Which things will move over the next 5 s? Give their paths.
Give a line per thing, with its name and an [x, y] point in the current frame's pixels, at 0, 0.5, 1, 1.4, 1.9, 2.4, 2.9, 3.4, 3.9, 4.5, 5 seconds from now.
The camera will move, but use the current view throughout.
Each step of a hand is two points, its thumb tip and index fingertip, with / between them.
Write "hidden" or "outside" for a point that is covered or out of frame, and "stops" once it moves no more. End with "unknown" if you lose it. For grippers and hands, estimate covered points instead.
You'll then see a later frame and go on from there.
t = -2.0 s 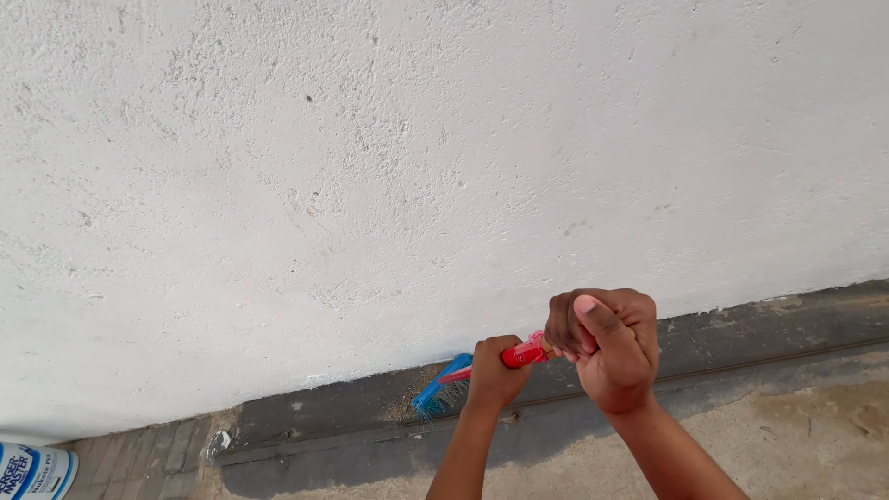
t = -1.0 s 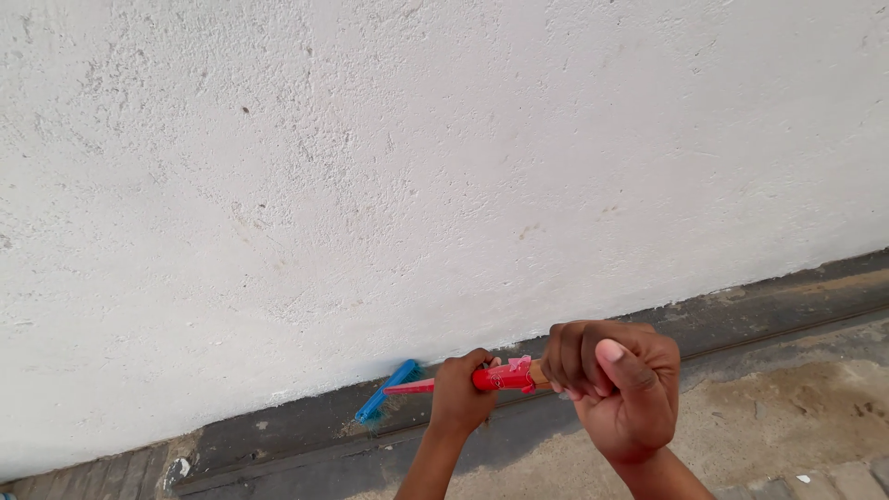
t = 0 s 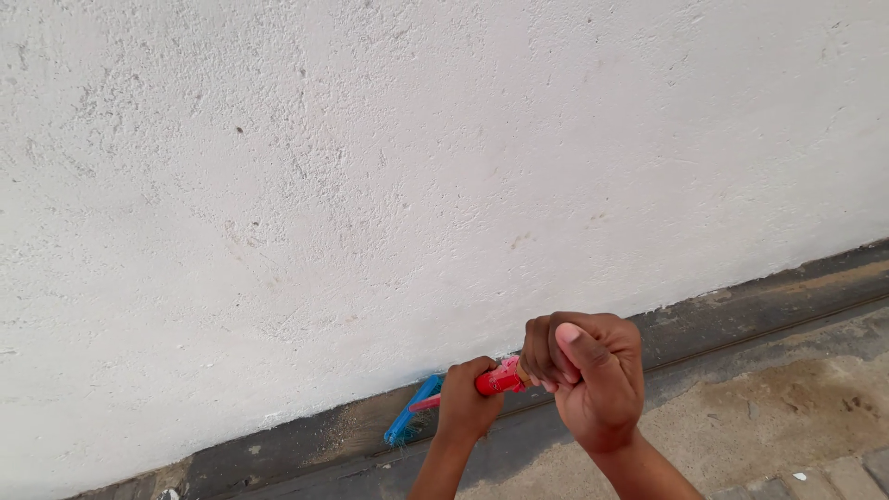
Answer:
broom with red handle and blue head: [483, 385] [454, 396] [461, 404] [463, 394] [464, 383] [444, 394] [434, 426] [419, 431] [421, 435] [435, 428] [408, 445]
left hand: [496, 385]/[497, 371] [461, 401]/[462, 379] [470, 405]/[472, 392] [472, 391]/[471, 374] [474, 380]/[480, 369] [460, 389]/[463, 387] [460, 415]/[463, 411] [452, 420]/[452, 417] [454, 432]/[453, 421] [461, 424]/[459, 421] [428, 439]/[427, 431]
right hand: [577, 325]/[590, 378] [553, 341]/[564, 379] [531, 369]/[547, 405] [559, 359]/[574, 397] [531, 320]/[551, 358] [503, 341]/[517, 382] [508, 404]/[517, 451] [478, 416]/[485, 465] [477, 449]/[480, 473] [516, 428]/[518, 452] [493, 450]/[509, 465]

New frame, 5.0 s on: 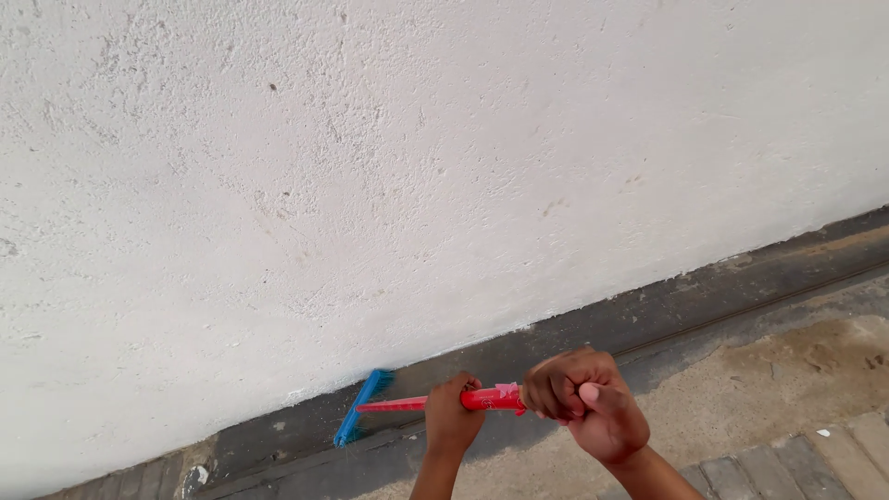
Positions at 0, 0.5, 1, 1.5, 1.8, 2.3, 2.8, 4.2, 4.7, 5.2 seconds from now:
broom with red handle and blue head: [469, 400] [478, 393] [535, 365] [514, 380] [526, 371] [548, 370] [504, 384] [537, 353] [554, 350] [584, 361]
left hand: [476, 398]/[474, 390] [487, 395]/[486, 388] [535, 371]/[539, 362] [512, 385]/[515, 375] [526, 376]/[529, 365] [548, 371]/[552, 362] [496, 390]/[499, 370] [523, 364]/[529, 352] [538, 361]/[540, 356] [572, 369]/[577, 362]
right hand: [586, 393]/[592, 409] [576, 382]/[587, 395] [686, 333]/[684, 358] [664, 355]/[665, 371] [662, 340]/[666, 356] [760, 324]/[756, 338] [650, 355]/[648, 360] [659, 319]/[667, 341] [704, 310]/[707, 338] [821, 327]/[815, 363]

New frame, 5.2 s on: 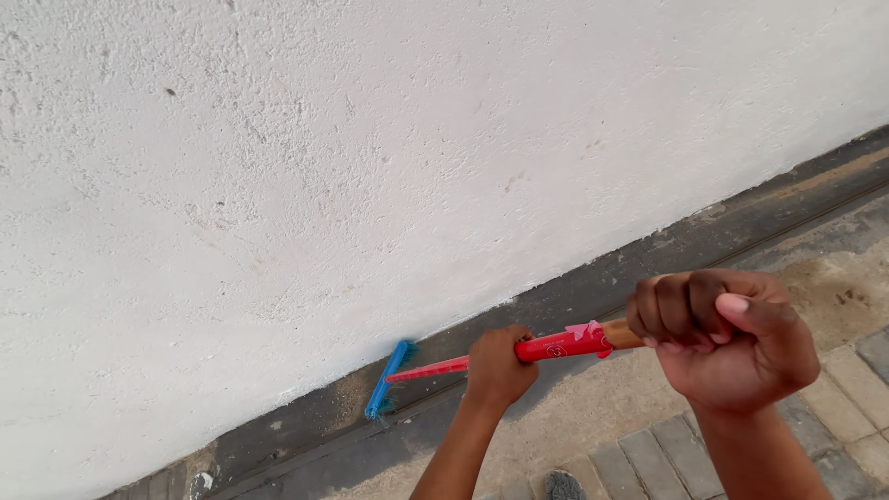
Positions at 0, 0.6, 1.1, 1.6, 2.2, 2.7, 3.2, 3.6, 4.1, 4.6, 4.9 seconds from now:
broom with red handle and blue head: [524, 351] [508, 355] [477, 368] [468, 366] [481, 373] [416, 438] outside outside outside outside outside
left hand: [526, 355]/[531, 347] [511, 362]/[516, 351] [479, 372]/[481, 359] [469, 370]/[469, 355] [491, 378]/[495, 361] [432, 430]/[437, 419] [435, 481]/[442, 468] [361, 486]/[368, 472] [420, 488]/[424, 474] outside/[408, 488] [413, 479]/[412, 468]
right hand: [723, 306]/[725, 340] [684, 326]/[692, 347] [601, 335]/[609, 350] [574, 330]/[583, 343] [646, 321]/[654, 343] [518, 439]/[533, 458] outside outside outside outside outside

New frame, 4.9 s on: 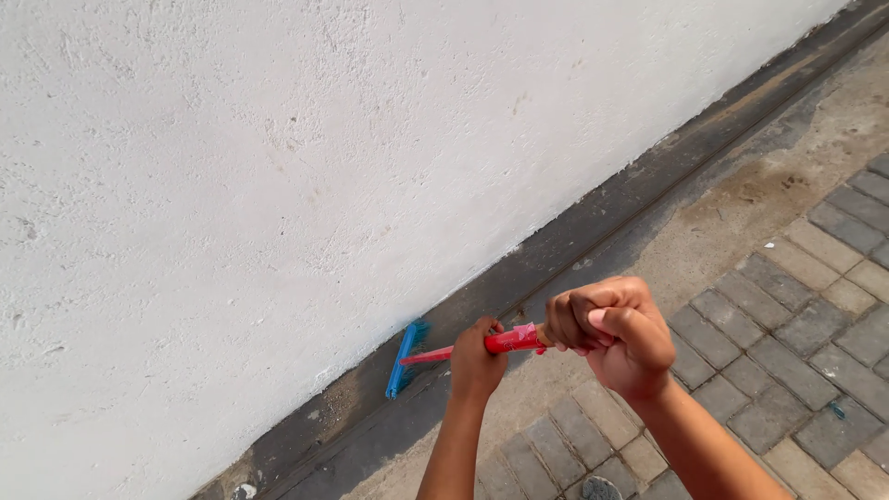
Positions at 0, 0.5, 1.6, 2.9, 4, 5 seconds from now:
broom with red handle and blue head: [493, 343] [430, 375] [405, 408] [448, 357] [376, 434] [323, 487]
left hand: [502, 344]/[499, 333] [443, 371]/[444, 357] [433, 392]/[433, 381] [462, 350]/[462, 342] [407, 421]/[412, 406] [367, 453]/[368, 448]
right hand: [603, 321]/[620, 338] [561, 354]/[570, 374] [481, 407]/[506, 418] [527, 343]/[544, 355] [475, 448]/[496, 461] outside

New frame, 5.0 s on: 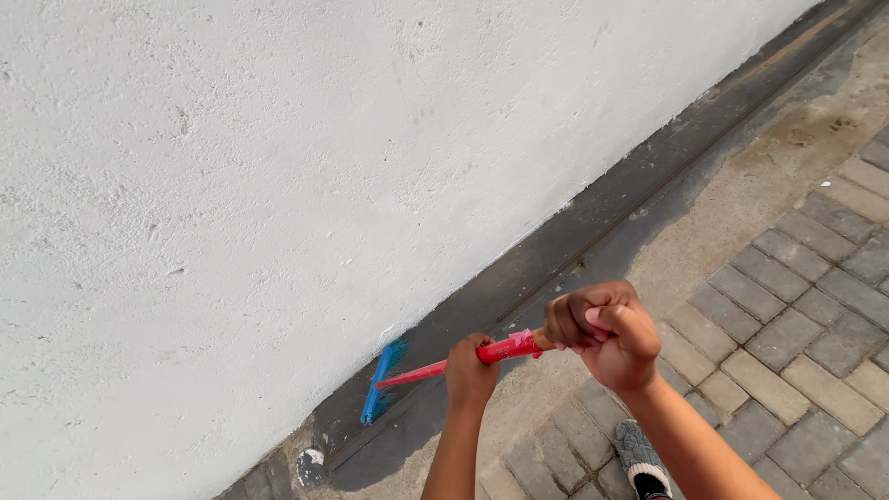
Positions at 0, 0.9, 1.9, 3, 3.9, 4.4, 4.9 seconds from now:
broom with red handle and blue head: [485, 356] [479, 374] [555, 400] [470, 477] [424, 487] [424, 479] outside
left hand: [491, 350]/[492, 346] [491, 367]/[493, 361] [559, 380]/[562, 374] [501, 439]/[500, 434] [460, 448]/[459, 447] [458, 440]/[459, 436] [423, 472]/[426, 462]
right hand: [597, 316]/[611, 333] [598, 367]/[613, 381] [844, 465]/[840, 477] outside outside outside outside

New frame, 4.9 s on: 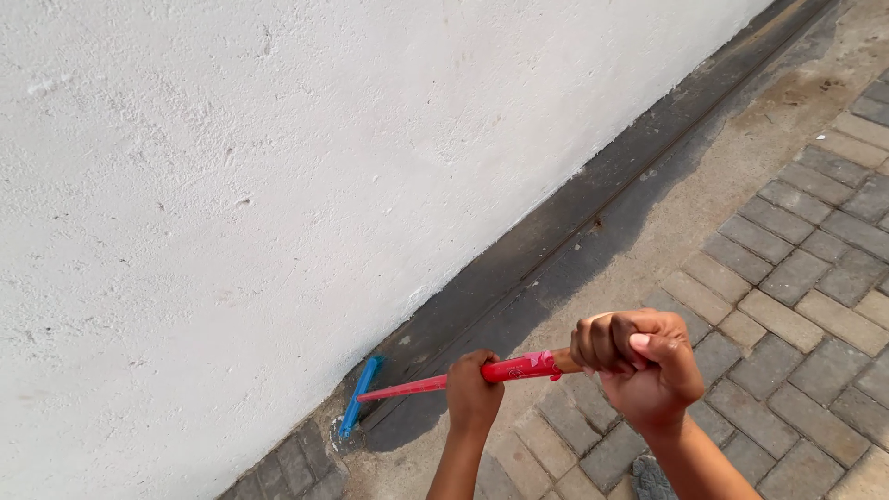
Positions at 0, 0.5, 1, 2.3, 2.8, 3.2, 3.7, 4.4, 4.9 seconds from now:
broom with red handle and blue head: [490, 372] [475, 362] [564, 321] [469, 371] [514, 332] [453, 377] [437, 395] [430, 405] [464, 382]
left hand: [493, 372]/[496, 362] [486, 359]/[485, 354] [569, 320]/[571, 315] [473, 363]/[473, 357] [521, 334]/[523, 326] [463, 362]/[462, 356] [451, 382]/[447, 377] [452, 390]/[448, 385] [481, 369]/[480, 363]
right hand: [641, 347]/[646, 369] [594, 337]/[605, 355] [813, 285]/[821, 314] [577, 345]/[589, 360] [670, 304]/[684, 323] [548, 372]/[564, 381] [521, 394]/[540, 402] [504, 418]/[526, 422] [587, 370]/[598, 388]

